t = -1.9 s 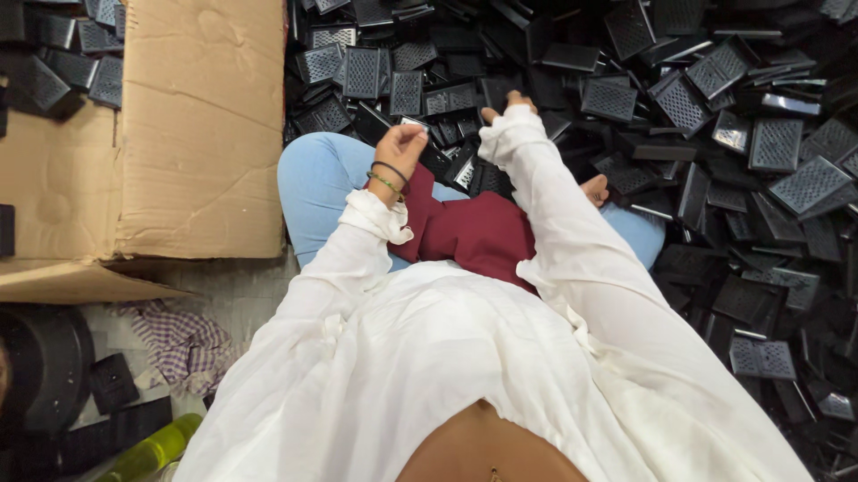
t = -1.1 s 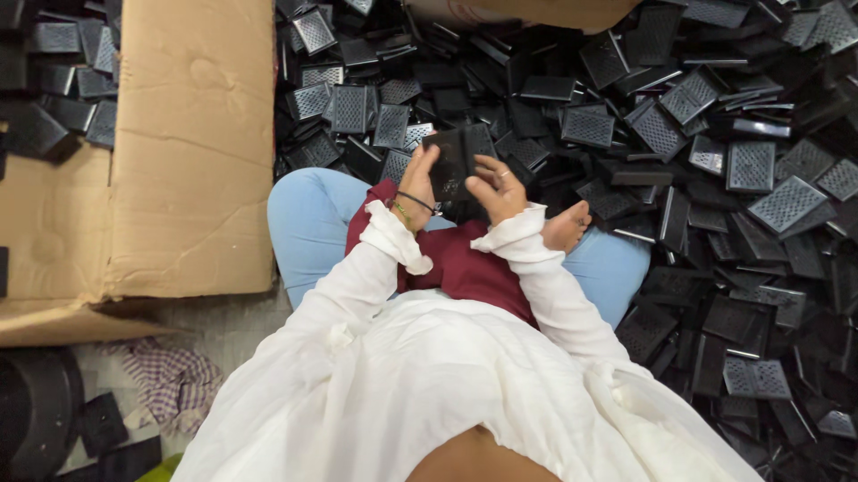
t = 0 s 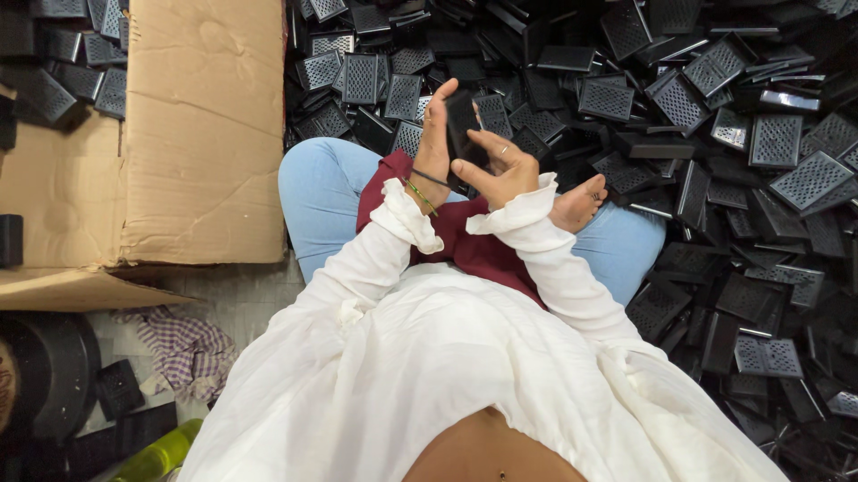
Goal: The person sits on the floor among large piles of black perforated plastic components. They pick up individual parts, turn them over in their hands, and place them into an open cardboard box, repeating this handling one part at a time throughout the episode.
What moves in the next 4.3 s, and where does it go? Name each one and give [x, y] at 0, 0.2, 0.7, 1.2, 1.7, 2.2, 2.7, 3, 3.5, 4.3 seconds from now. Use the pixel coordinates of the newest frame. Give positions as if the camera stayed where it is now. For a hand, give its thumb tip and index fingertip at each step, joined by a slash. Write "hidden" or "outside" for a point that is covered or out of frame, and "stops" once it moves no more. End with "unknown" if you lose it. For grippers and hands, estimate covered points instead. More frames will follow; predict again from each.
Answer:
black plastic case lid: [454, 130] [445, 122] [450, 170] hidden hidden hidden hidden hidden hidden hidden
black perforated case half: [466, 130] [457, 129] [455, 176] hidden hidden hidden hidden hidden hidden hidden
bunch of black plastic parts: hidden hidden hidden hidden outside [348, 14] [454, 63] hidden hidden hidden
bunch of black plastic parts: hidden hidden hidden hidden hidden hidden hidden outside outside [547, 122]
left hand: [434, 104]/[455, 81] [452, 107]/[450, 78] [455, 146]/[451, 134] [387, 57]/[362, 47] [365, 19]/outside [362, 40]/[333, 6] [433, 71]/[422, 29] outside [382, 10]/outside [509, 185]/[497, 123]
right hand: [457, 168]/[469, 135] [466, 158]/[470, 132] [481, 188]/[477, 170] outside outside [360, 8]/outside [461, 88]/[457, 52] outside outside [567, 102]/[582, 74]

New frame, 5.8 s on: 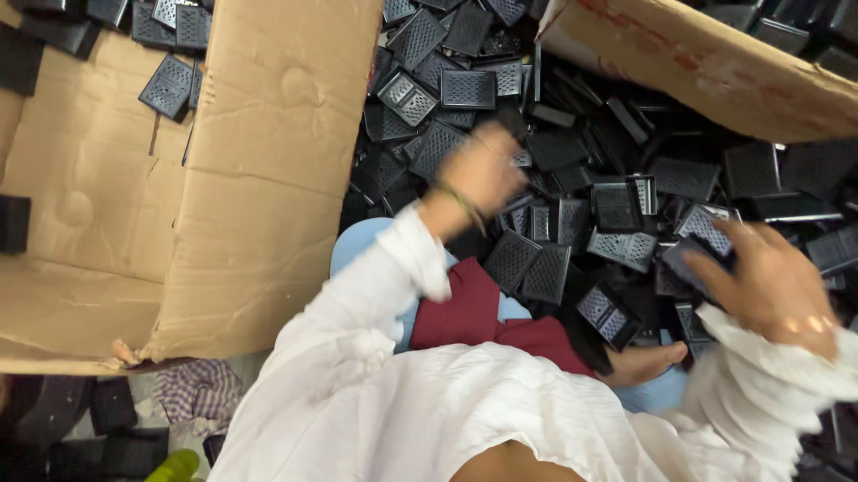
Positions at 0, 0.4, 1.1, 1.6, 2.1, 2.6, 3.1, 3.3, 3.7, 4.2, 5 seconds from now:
bunch of black perforated parts: hidden hidden [441, 98] [614, 235] hidden hidden hidden hidden hidden hidden hidden
black printed case lid: hidden hidden hidden hidden hidden hidden hidden hidden [543, 200] [498, 224] [490, 239]
left hand: [506, 170]/[500, 153] [394, 78]/[356, 61] [448, 113]/[428, 78] [598, 260]/[603, 224] [370, 75]/[345, 63] [389, 38]/[335, 16] [462, 134]/[450, 125] [492, 159]/[484, 151] [556, 248]/[525, 164] [486, 238]/[456, 190] [464, 195]/[506, 187]
right hand: [682, 256]/[708, 221] [404, 73]/[405, 30] [444, 111]/[426, 75] [636, 263]/[641, 225] [661, 307]/[673, 291] [655, 366]/[671, 363] [647, 356]/[660, 352] [643, 345]/[656, 340] [642, 327]/[655, 322] [644, 299]/[648, 293] [531, 283]/[521, 280]

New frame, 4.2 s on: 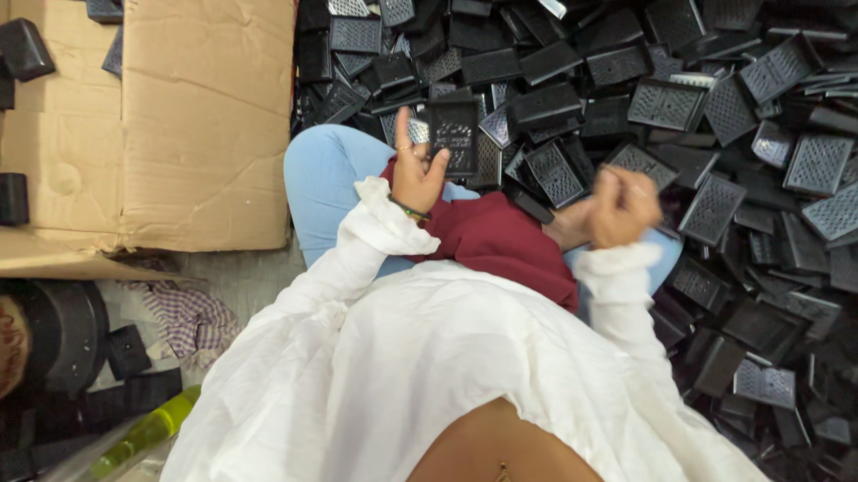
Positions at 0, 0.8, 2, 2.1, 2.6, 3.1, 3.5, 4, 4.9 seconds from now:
black printed case lid: [453, 138] [444, 148] [441, 117] [453, 121] [470, 121] [467, 123] [457, 123] [453, 139] [421, 132]
black perforated case half: hidden hidden [504, 111] [492, 121] [485, 124] [479, 134] [469, 125] [462, 144] [429, 132]
left hand: [444, 154]/[407, 112] [406, 103]/[449, 94] [392, 69]/[442, 61] [412, 74]/[460, 66] [440, 88]/[476, 77] [468, 98]/[469, 77] [450, 76]/[455, 67] [462, 96]/[450, 85] [438, 175]/[414, 90]
right hand: [601, 178]/[603, 171] [489, 183]/[482, 186] [488, 138]/[513, 92] [479, 146]/[501, 99] [468, 155]/[487, 115] [459, 155]/[479, 108] [463, 173]/[479, 132] [466, 183]/[472, 149] [439, 149]/[440, 129]

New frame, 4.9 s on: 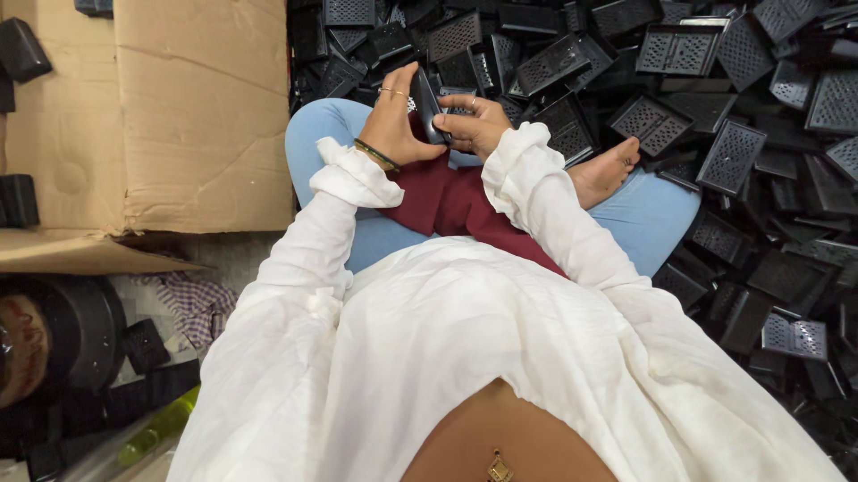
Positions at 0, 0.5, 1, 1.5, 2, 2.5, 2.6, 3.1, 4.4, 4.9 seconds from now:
black printed case lid: [422, 106] [431, 105] [451, 116] [448, 78] [447, 75] [468, 94] [470, 95] [467, 101] hidden hidden
black perforated case half: [430, 106] [438, 104] [462, 117] [468, 104] [484, 98] [479, 98] [480, 98] [475, 103] hidden hidden
left hand: [442, 149]/[412, 62] [444, 152]/[429, 62] [424, 104]/[458, 72] [409, 69]/[454, 40] [398, 39]/[457, 25] [421, 46]/[473, 32] [425, 46]/[474, 34] [432, 61]/[468, 45] [437, 26]/[429, 15] [434, 48]/[423, 47]
right hand: [441, 123]/[441, 103] [439, 139]/[447, 104] [449, 158]/[463, 83] [449, 143]/[494, 76] [478, 131]/[496, 80] [469, 132]/[486, 85] [469, 131]/[489, 85] [464, 140]/[482, 91] outside [500, 63]/[503, 44]

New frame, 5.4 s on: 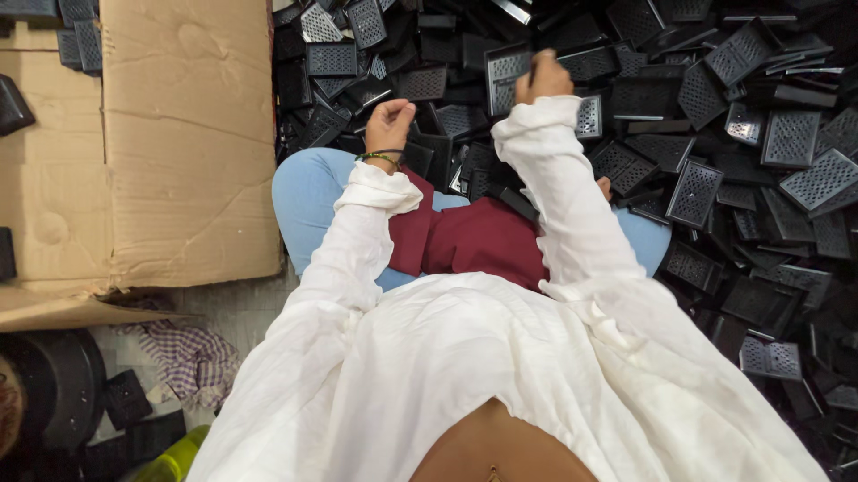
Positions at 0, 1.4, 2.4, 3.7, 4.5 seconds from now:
black plastic case lid: hidden [444, 120] [459, 107] hidden hidden
left hand: [417, 95]/[411, 89] [409, 77]/[454, 80] [448, 77]/[466, 73] [437, 122]/[428, 111] [441, 93]/[442, 58]
right hand: [513, 79]/[518, 67] [461, 132]/[472, 100] [489, 120]/[480, 106] [523, 87]/[528, 57] [526, 130]/[548, 94]

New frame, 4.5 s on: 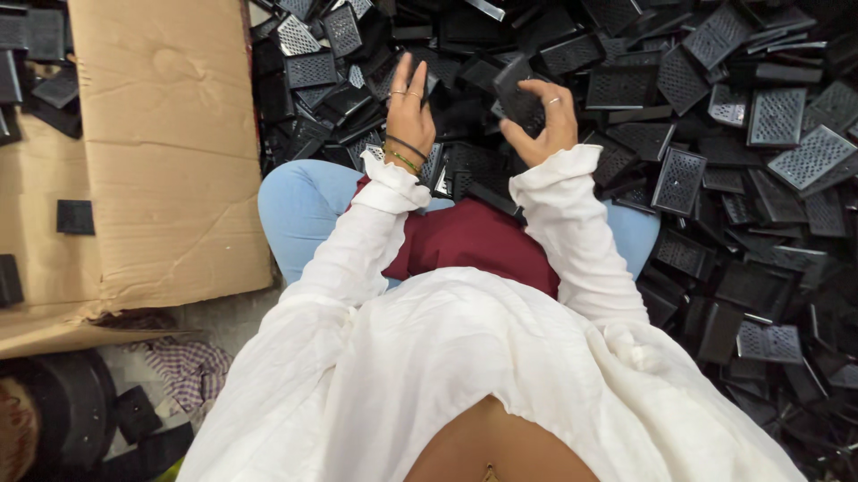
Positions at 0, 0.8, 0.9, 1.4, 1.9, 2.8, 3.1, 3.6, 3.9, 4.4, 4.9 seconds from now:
black plastic case lid: [424, 88] [435, 117] [435, 117] [435, 106] [474, 12] hidden hidden hidden hidden hidden hidden
black perforated case half: [519, 94] [448, 115] [448, 116] [441, 102] [479, 8] hidden hidden hidden hidden hidden hidden
black plastic case lid: hidden hidden hidden hidden hidden [375, 135] [408, 141] [418, 108] [429, 108] [421, 127] hidden
black perforated case half: hidden hidden hidden hidden hidden hidden [442, 126] [435, 109] [438, 108] [426, 124] hidden
left hand: [423, 95]/[421, 60] [397, 82]/[438, 67] [398, 83]/[438, 69] [416, 76]/[439, 64] [410, 117]/[404, 109] [353, 104]/[344, 83] [409, 97]/[414, 100] [376, 70]/[420, 64] [383, 75]/[431, 64] [421, 109]/[421, 72] [398, 96]/[402, 91]
right hand: [509, 127]/[528, 89] [438, 153]/[448, 114] [438, 153]/[448, 115] [470, 121]/[460, 109] [489, 31]/[487, 23] [427, 136]/[439, 120] [441, 108]/[442, 80] [433, 130]/[443, 99] [430, 134]/[441, 104] [456, 142]/[448, 130] [520, 96]/[539, 63]

